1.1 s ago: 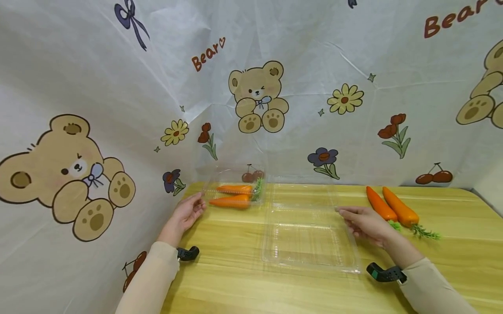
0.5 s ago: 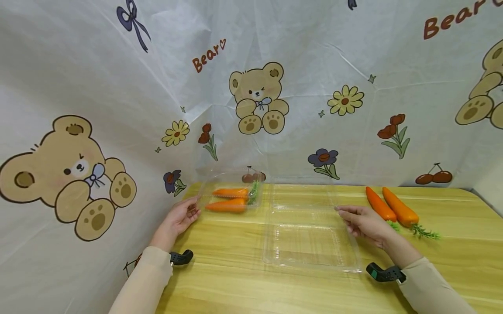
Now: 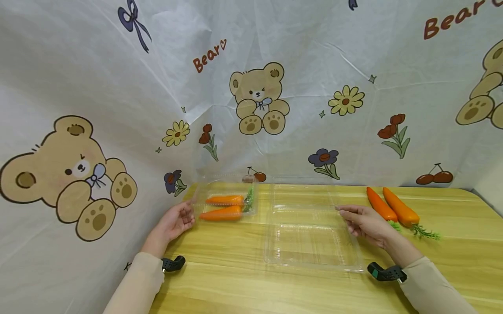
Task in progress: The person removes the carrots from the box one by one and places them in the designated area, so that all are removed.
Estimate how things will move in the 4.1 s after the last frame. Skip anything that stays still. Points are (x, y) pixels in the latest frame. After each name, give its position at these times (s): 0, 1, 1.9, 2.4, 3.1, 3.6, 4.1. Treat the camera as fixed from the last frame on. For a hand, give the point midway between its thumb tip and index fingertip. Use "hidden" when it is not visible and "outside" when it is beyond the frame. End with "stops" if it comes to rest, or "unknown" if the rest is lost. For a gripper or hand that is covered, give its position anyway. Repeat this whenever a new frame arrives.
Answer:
clear plastic clamshell box for carrots: (226, 200) (215, 220) (218, 239) (219, 246) (212, 259) (206, 269) (209, 272)
orange toy carrot with dark green leaves: (228, 201) (219, 222) (220, 240) (223, 247) (217, 258) (213, 267) (214, 271)
orange toy carrot with light green leaves: (224, 214) (212, 238) (216, 258) (215, 265) (208, 280) (202, 290) (203, 294)
left hand: (195, 204) (185, 220) (185, 240) (186, 244) (182, 245) (177, 251) (177, 254)
right hand: (344, 209) (342, 210) (340, 208) (339, 209) (337, 208) (332, 207) (333, 207)

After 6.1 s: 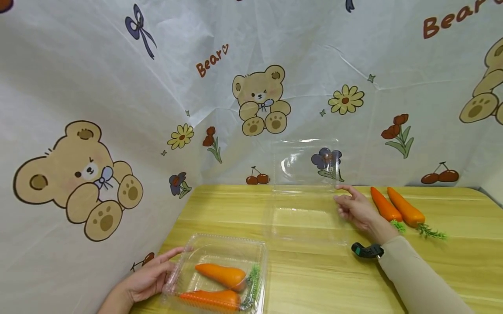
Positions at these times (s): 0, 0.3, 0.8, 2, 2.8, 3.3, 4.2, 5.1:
clear plastic clamshell box for carrots: (219, 274) (223, 273) (240, 270) (275, 269) (290, 267) (290, 267) (291, 267) (300, 266)
empty clear plastic clamshell box: (307, 197) (301, 195) (294, 193) (272, 192) (268, 190) (268, 190) (267, 190) (262, 190)
orange toy carrot with dark green leaves: (224, 276) (228, 273) (243, 268) (275, 269) (288, 267) (288, 267) (287, 267) (295, 266)
orange toy carrot with light green leaves: (213, 299) (219, 297) (236, 292) (269, 294) (285, 292) (285, 292) (284, 293) (294, 292)
left hand: (187, 259) (192, 257) (207, 253) (239, 251) (242, 246) (220, 222) (231, 206) (230, 208)
right hand: (339, 192) (334, 191) (327, 190) (309, 192) (315, 195) (334, 216) (334, 246) (340, 243)

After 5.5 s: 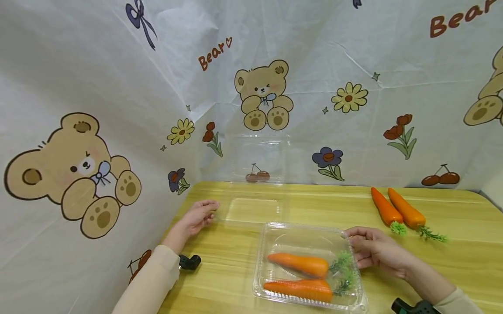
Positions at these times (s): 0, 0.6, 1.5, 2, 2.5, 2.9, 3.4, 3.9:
clear plastic clamshell box for carrots: (308, 265) (318, 258) (322, 253) (322, 253) (320, 251) (321, 251) (328, 251) (329, 251)
empty clear plastic clamshell box: (256, 188) (239, 190) (227, 203) (226, 226) (233, 225) stops
orange toy carrot with dark green leaves: (303, 263) (312, 256) (316, 252) (316, 252) (314, 250) (314, 251) (320, 251) (319, 248)
orange toy carrot with light green leaves: (303, 289) (312, 279) (315, 274) (316, 274) (315, 271) (314, 272) (322, 273) (322, 270)
left hand: (222, 206) (205, 207) (196, 206) (195, 203) (216, 207) (250, 227) (277, 252) (281, 263)
right hand: (350, 241) (361, 237) (366, 232) (367, 232) (369, 233) (369, 233) (374, 232) (377, 243)

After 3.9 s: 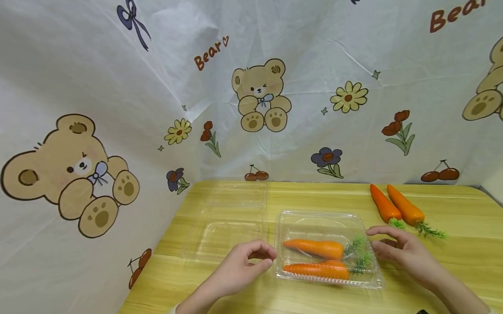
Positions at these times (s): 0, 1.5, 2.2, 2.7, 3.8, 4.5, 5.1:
clear plastic clamshell box for carrots: (326, 249) (324, 247) (322, 245) (322, 244) (322, 243) (321, 241) (319, 237)
right hand: (374, 240) (389, 285) (387, 282) (384, 279) (388, 270) (389, 241) (385, 212)

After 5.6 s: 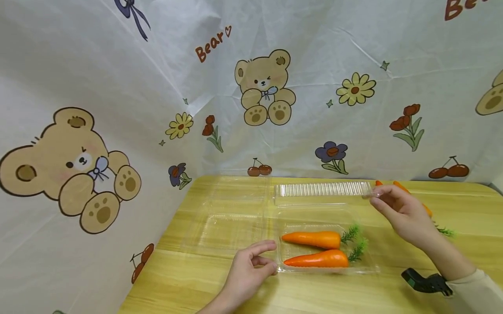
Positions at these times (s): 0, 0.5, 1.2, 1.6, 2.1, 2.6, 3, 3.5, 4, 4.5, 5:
right hand: (375, 200) (362, 196) (359, 197) (357, 201) (365, 199) (352, 197) (333, 204) (321, 215) (315, 220) (315, 236) (314, 243)

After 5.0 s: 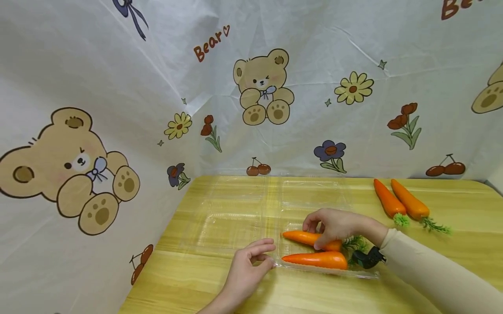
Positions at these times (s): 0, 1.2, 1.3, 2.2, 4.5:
orange toy carrot with dark green leaves: (314, 239) (342, 201) (350, 195) (394, 185) (433, 207)
right hand: (314, 242) (338, 196) (346, 190) (391, 175) (439, 199)

